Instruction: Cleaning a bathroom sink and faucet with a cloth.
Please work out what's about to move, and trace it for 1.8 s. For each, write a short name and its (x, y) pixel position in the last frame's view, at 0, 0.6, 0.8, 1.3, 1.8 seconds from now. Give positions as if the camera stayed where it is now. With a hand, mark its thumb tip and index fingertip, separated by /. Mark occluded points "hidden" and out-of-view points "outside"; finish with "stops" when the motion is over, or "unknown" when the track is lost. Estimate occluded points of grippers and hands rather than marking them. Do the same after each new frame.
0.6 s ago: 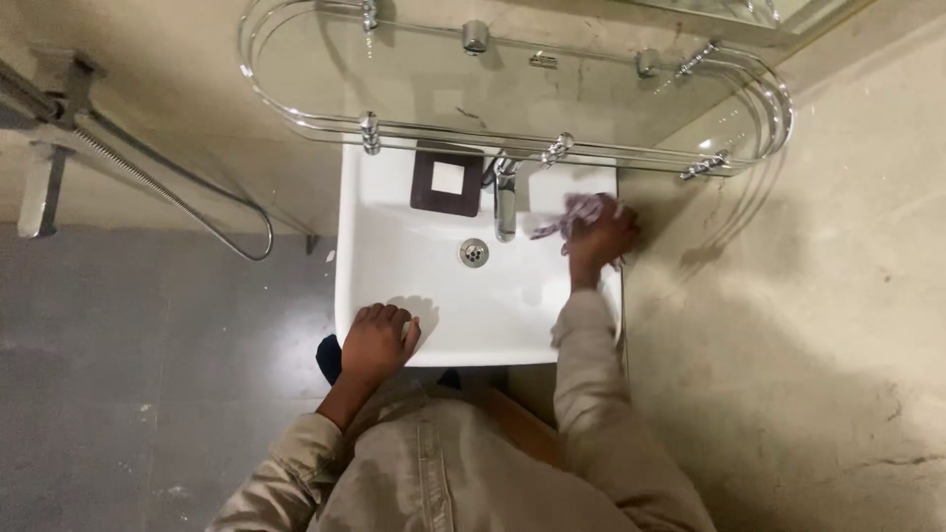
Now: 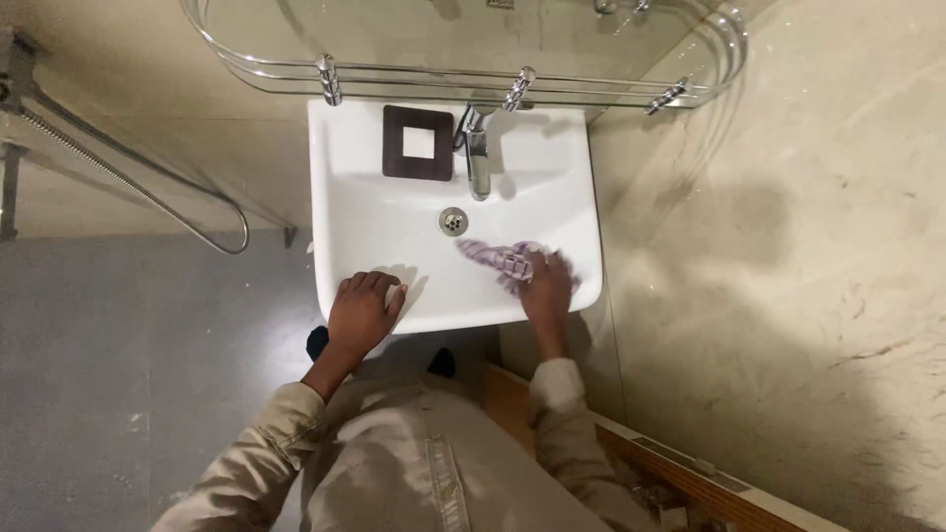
purple and white checked cloth: (517, 263) (312, 146) (306, 136) (477, 301) (572, 180)
left hand: (401, 290)/(393, 285) (272, 284)/(264, 262) (262, 277)/(256, 258) (391, 241)/(397, 237) (465, 299)/(462, 292)
right hand: (519, 281)/(529, 256) (322, 177)/(304, 130) (308, 163)/(304, 124) (463, 314)/(476, 282) (570, 192)/(592, 168)

